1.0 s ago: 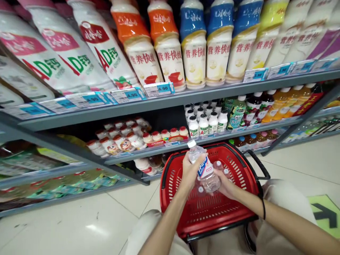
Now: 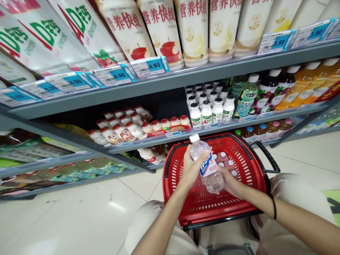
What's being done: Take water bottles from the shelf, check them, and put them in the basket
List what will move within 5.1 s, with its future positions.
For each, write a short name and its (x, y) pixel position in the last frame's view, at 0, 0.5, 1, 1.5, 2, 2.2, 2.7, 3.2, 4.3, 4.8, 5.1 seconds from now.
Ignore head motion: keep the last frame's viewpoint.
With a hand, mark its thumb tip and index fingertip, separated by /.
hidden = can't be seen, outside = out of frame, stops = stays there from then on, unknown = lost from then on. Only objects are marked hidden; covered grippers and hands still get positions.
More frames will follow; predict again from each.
clear water bottle with dark blue and pink label: (207, 166) (207, 166) (207, 166) (207, 165) (208, 166) (208, 166) (207, 165) (205, 163) (212, 158) (207, 159) (207, 160)
left hand: (210, 150)/(203, 146) (210, 150)/(203, 146) (211, 150)/(205, 146) (213, 154)/(206, 147) (213, 153)/(206, 147) (212, 152)/(205, 148) (210, 152)/(204, 147) (211, 152)/(202, 144) (197, 145)/(201, 140) (201, 146)/(199, 149) (202, 148)/(200, 147)
right hand: (216, 165)/(204, 180) (216, 165)/(204, 181) (215, 165)/(204, 182) (215, 166)/(203, 179) (216, 164)/(203, 175) (216, 164)/(204, 178) (216, 163)/(204, 180) (212, 171)/(207, 164) (224, 166)/(213, 174) (213, 175)/(211, 162) (213, 176)/(211, 162)

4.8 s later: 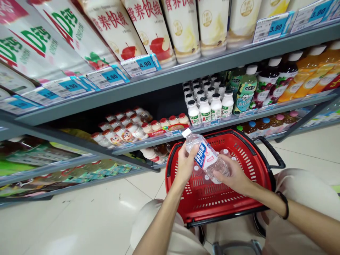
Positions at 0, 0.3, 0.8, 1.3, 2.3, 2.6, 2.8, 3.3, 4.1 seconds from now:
left hand: (199, 144)/(197, 147) (199, 145)/(198, 145) (201, 147)/(200, 147) (204, 150)/(199, 148) (201, 147)/(198, 149) (198, 145)/(199, 141) (192, 141)/(199, 140) (190, 140)/(194, 140) (193, 152)/(195, 151)
right hand: (212, 173)/(211, 159) (213, 173)/(211, 159) (214, 174)/(211, 160) (212, 177)/(207, 159) (213, 174)/(207, 160) (215, 170)/(209, 159) (221, 157)/(211, 165) (224, 154)/(212, 167) (215, 183)/(211, 162)

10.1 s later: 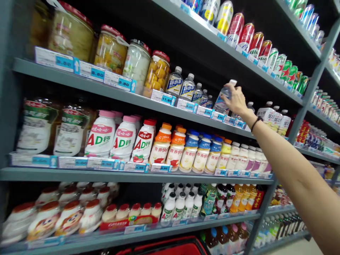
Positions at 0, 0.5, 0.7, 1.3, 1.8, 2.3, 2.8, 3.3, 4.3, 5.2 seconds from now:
clear water bottle with light blue and pink label: (224, 100) (235, 230) outside outside outside outside outside outside outside outside
right hand: (221, 96)/(225, 87) (235, 204)/(242, 180) (193, 254)/(198, 227) outside outside outside outside outside outside outside

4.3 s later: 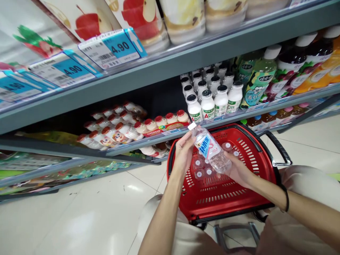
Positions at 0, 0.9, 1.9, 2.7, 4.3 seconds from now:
clear water bottle with light blue and pink label: (209, 149) (211, 148) (193, 159) (205, 170) (216, 184)
left hand: (198, 137)/(199, 127) (193, 134)/(195, 134) (192, 154)/(189, 154) (206, 171)/(198, 170) (220, 193)/(215, 185)
right hand: (223, 152)/(213, 155) (226, 156)/(216, 165) (217, 171)/(216, 164) (228, 166)/(227, 167) (229, 155)/(229, 155)

